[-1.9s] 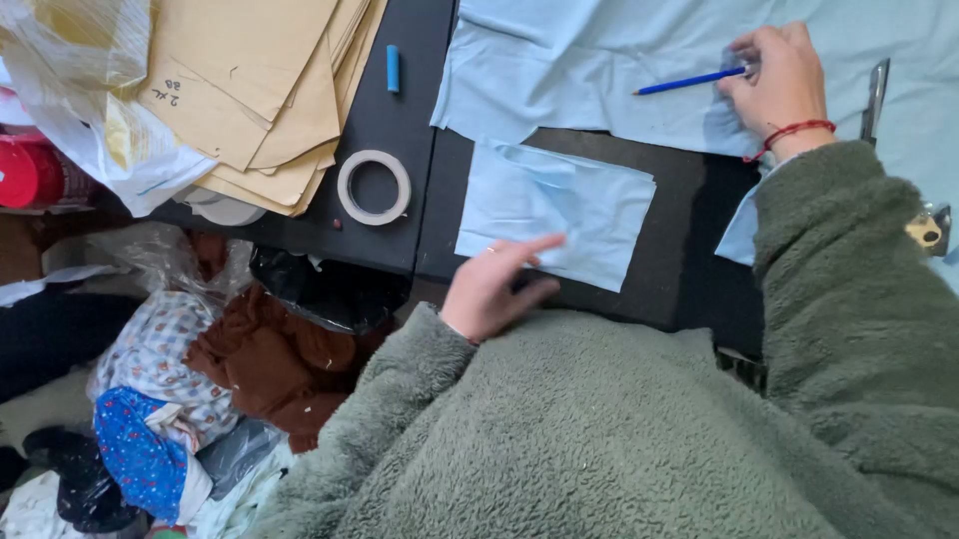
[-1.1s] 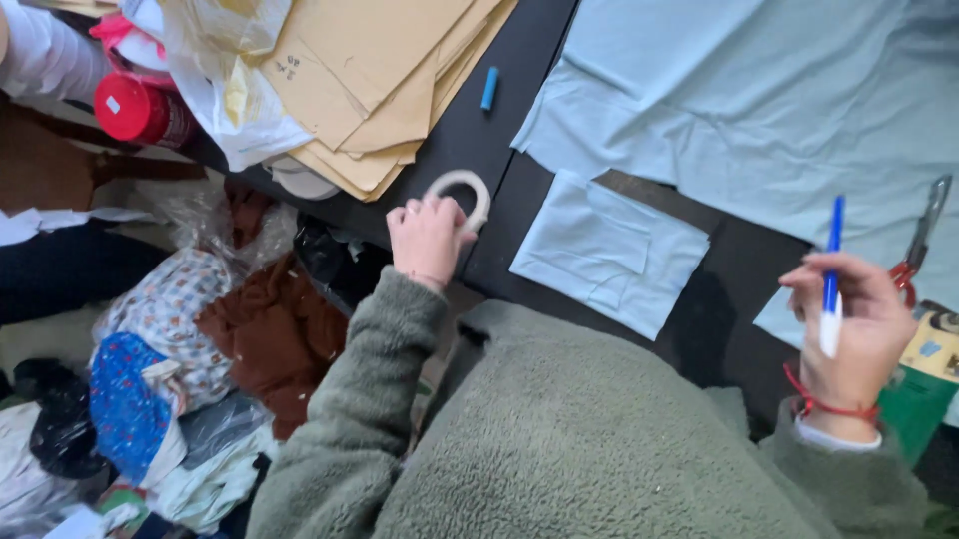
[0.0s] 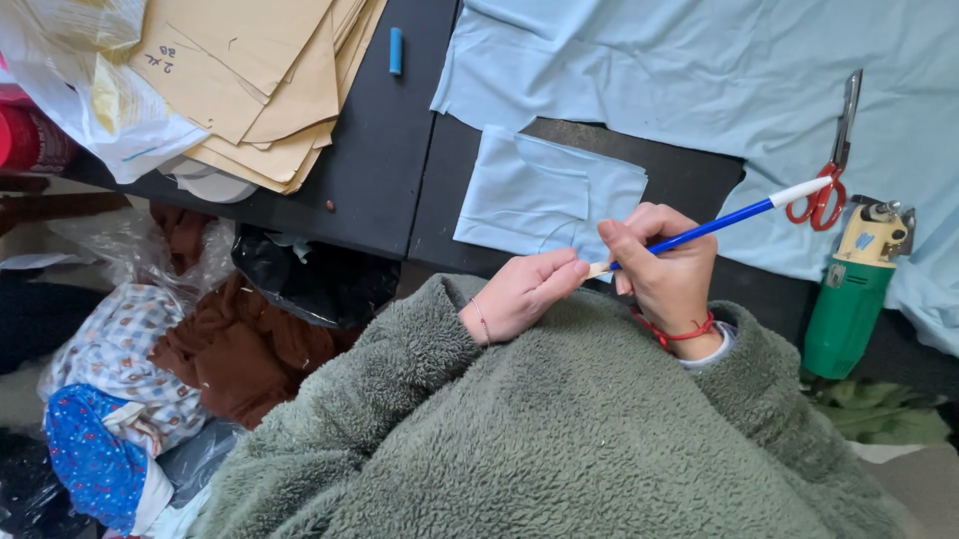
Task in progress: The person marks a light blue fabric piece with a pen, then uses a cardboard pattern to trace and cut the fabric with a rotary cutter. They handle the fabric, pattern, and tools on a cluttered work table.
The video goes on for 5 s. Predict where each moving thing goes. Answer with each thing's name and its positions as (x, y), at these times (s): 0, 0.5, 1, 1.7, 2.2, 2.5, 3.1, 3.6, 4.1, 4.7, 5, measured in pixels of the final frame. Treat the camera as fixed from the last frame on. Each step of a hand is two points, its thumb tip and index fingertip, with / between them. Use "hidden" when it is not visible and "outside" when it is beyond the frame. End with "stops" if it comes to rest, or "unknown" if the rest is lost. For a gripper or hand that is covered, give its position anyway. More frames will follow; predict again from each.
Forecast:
blue pen with white cap: (719, 223) (717, 219) (726, 218) (633, 278) (618, 274) (596, 281) (552, 301) (624, 205) (760, 208) (519, 167) (419, 192)
masking tape roll: (593, 271) (594, 274) (598, 272) (557, 236) (536, 241) (511, 257) (442, 243) (469, 123) (471, 154) stops
small folded light blue fabric piece: (548, 196) (548, 196) (548, 196) (548, 196) (548, 196) (548, 196) (548, 196) (548, 196) (546, 183) (291, 153) (291, 153)
left hand: (582, 270)/(575, 291) (584, 269)/(573, 292) (583, 272)/(570, 294) (575, 248)/(564, 225) (539, 232)/(533, 227) (513, 252)/(510, 243) (448, 246)/(448, 243) (491, 168)/(515, 130) (531, 199)/(529, 163) (256, 352)/(253, 348) (397, 334)/(379, 365)
right hand: (608, 228)/(625, 251) (602, 224)/(619, 250) (611, 224)/(628, 250) (590, 244)/(600, 232) (569, 243)/(571, 233) (545, 258)/(547, 251) (505, 269)/(513, 260) (598, 219)/(611, 207) (729, 213)/(766, 211) (519, 199)/(535, 181) (408, 226)/(418, 219)

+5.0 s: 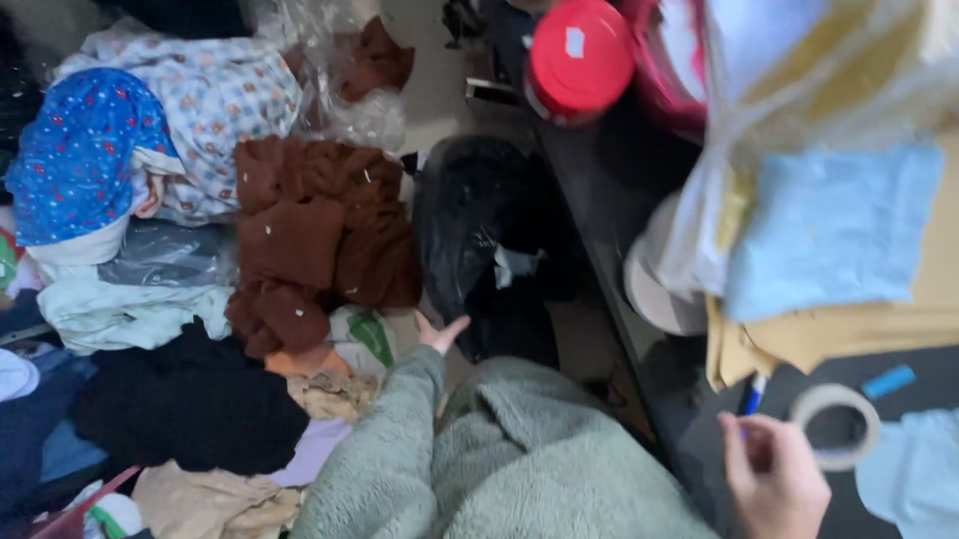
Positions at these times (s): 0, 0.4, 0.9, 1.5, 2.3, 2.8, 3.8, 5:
blue pen with white cap: (751, 403) (840, 403) stops
bin lined with black plastic bag: (494, 247) (447, 220) (390, 200) (449, 188) (708, 367) stops
left hand: (463, 310)/(410, 299) (405, 308)/(396, 296) (327, 251)/(314, 234) (380, 227)/(378, 227) (487, 274)/(493, 265) (877, 465)/(889, 470) (851, 397)/(856, 391) (830, 350)/(847, 350)
right hand: (714, 410)/(730, 420) (530, 294)/(549, 292) (498, 256)/(503, 267) (532, 224)/(537, 241) (631, 406)/(625, 395) outside outside outside/(842, 521)

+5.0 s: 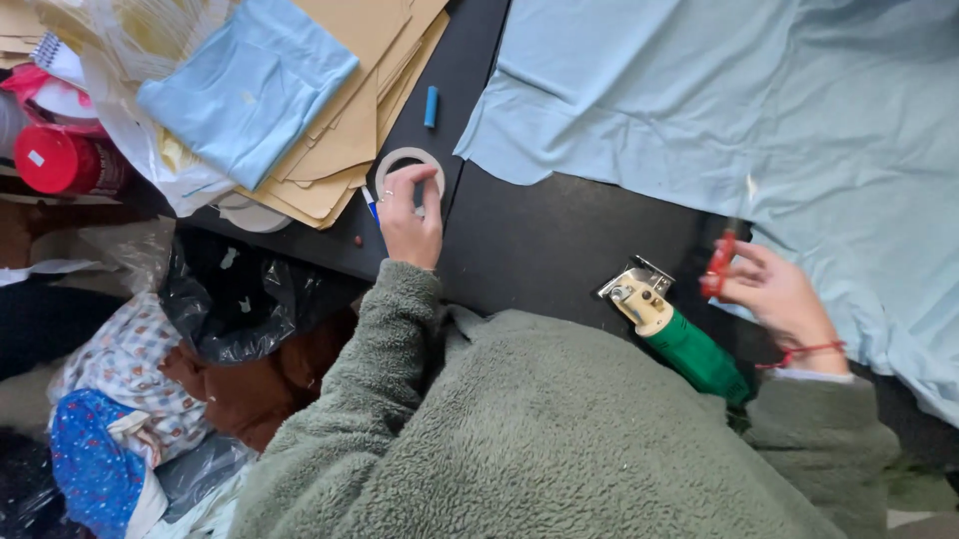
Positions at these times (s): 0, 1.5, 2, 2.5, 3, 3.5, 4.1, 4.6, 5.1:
red-handled scissors: (728, 244) (494, 267) stops
large light blue fabric sheet: (734, 120) (755, 143) outside (781, 170) (725, 213) (757, 146) (759, 139) (755, 137) (702, 105)
left hand: (429, 181)/(430, 171) (460, 178)/(489, 164) outside (483, 148)/(517, 119) (456, 278)/(450, 269) (518, 62)/(531, 60) (516, 54)/(521, 45) (634, 197)/(640, 137) (441, 205)/(432, 199)
right hand: (717, 283)/(717, 246) outside unknown

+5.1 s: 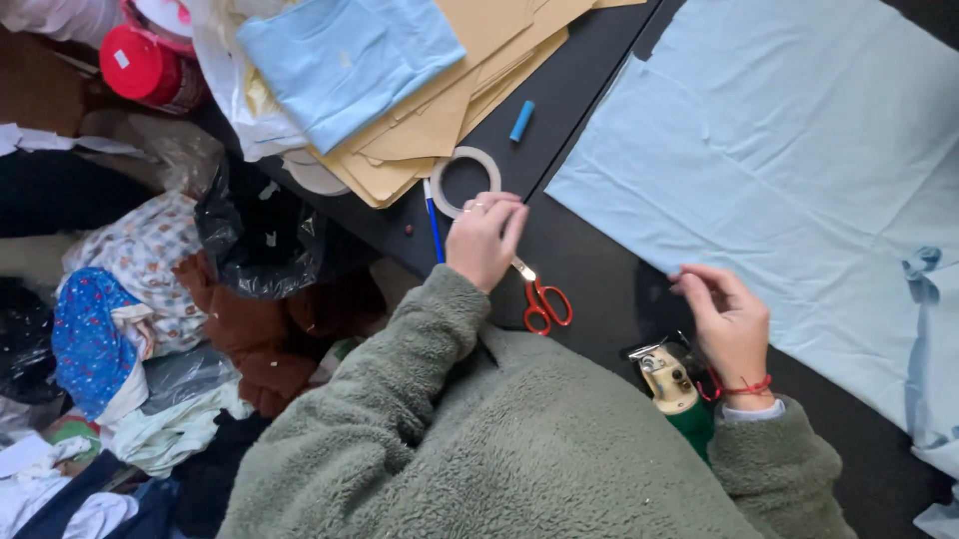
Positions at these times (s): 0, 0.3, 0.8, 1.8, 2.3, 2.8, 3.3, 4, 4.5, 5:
blue pen with white cap: (435, 225) (433, 231) (599, 267) (692, 216) (582, 83) (603, 95) (600, 94) (562, 69) (539, 42) (616, 121)
stack of cardboard patterns: (479, 45) (479, 45) (479, 45) outside outside outside outside outside outside outside
cardboard bodice pattern: hidden hidden hidden hidden hidden hidden hidden outside (524, 1) (611, 99)
left hand: (524, 214)/(517, 205) (441, 251)/(424, 254) (571, 288)/(559, 279) (441, 53)/(458, 14) (481, 66)/(477, 20) (443, 8)/outside (456, 21)/outside (441, 6)/outside (454, 62)/(458, 44) (442, 1)/(444, 5)
right hand: (689, 280)/(684, 268) (562, 313)/(556, 294) (582, 269)/(572, 265) (675, 196)/(651, 216) (561, 82)/(548, 79) (583, 92)/(571, 86) (580, 91)/(567, 86) (542, 67)/(530, 55) (522, 41)/(517, 21) (587, 126)/(573, 104)

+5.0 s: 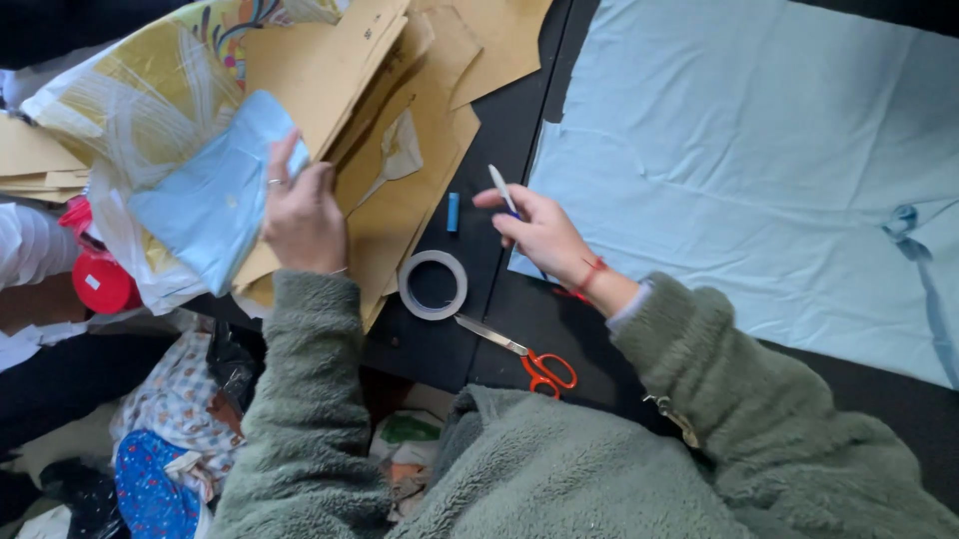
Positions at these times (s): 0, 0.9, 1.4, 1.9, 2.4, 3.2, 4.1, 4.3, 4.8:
blue pen with white cap: (517, 214) (876, 321) (826, 309) (833, 305) (829, 292) (837, 302) (837, 303) (838, 298) (853, 296)
stack of cardboard patterns: (337, 82) (347, 171) stops
cardboard bodice pattern: (523, 173) (703, 256) (655, 258) (650, 253) (649, 250) (646, 250) (649, 246) (649, 245) (633, 254)
left hand: (326, 174)/(329, 176) (589, 259)/(600, 239) (518, 277)/(510, 246) (518, 276)/(514, 243) (522, 275)/(518, 242) (530, 294)/(525, 240) (527, 280)/(527, 245) (528, 280)/(528, 245) (567, 304)/(566, 265)
right hand: (497, 221)/(479, 205) (838, 300)/(852, 289) (797, 289)/(808, 278) (806, 291)/(819, 277) (803, 279)/(815, 272) (802, 279)/(813, 275) (803, 279)/(813, 275) (805, 277)/(814, 270) (866, 277)/(834, 268)

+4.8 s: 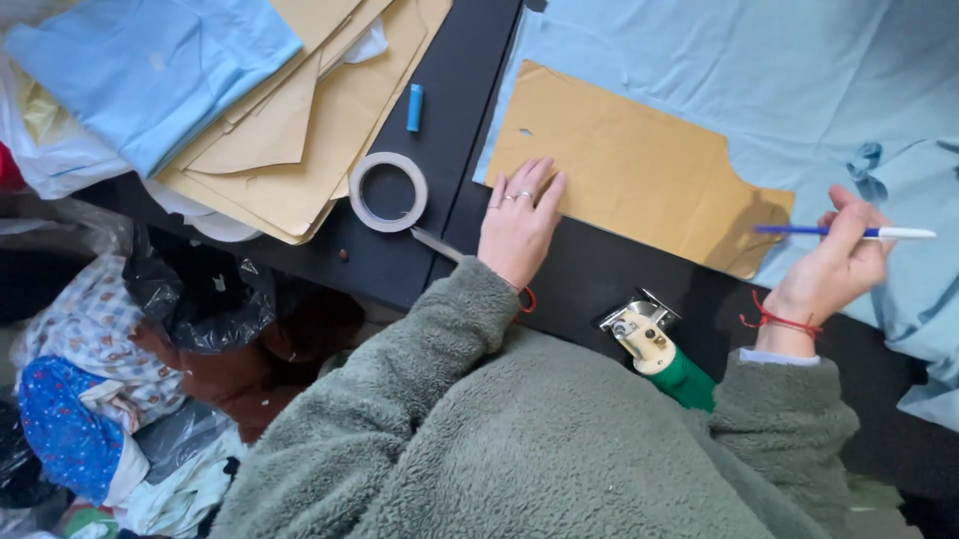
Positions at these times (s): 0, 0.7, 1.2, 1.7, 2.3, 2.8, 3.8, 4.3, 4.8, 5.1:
blue pen with white cap: (842, 232) (533, 105) (613, 9) (638, 80) (774, 188) (782, 215) (797, 307) (759, 314) (809, 316) (765, 279)
cardboard bodice pattern: (632, 169) (646, 131) (596, 142) (598, 151) (608, 141) (614, 150) (615, 176) (616, 177) (638, 184) (734, 173)
left hand: (555, 220)/(559, 175) (574, 243)/(562, 165) (563, 193)/(553, 162) (547, 166)/(552, 81) (662, 186)/(684, 162) (682, 220)/(717, 163) (715, 260)/(756, 246) (715, 256)/(760, 245) (699, 276)/(739, 236) (687, 188)/(690, 181)
right hand: (861, 212)/(829, 204) (523, 122)/(522, 121) (593, 8)/(592, 8) (618, 77)/(613, 73) (763, 166)/(773, 166) (763, 195)/(763, 190) (788, 287)/(796, 279) (760, 299)/(777, 288) (798, 302)/(785, 291) (750, 265)/(738, 271)

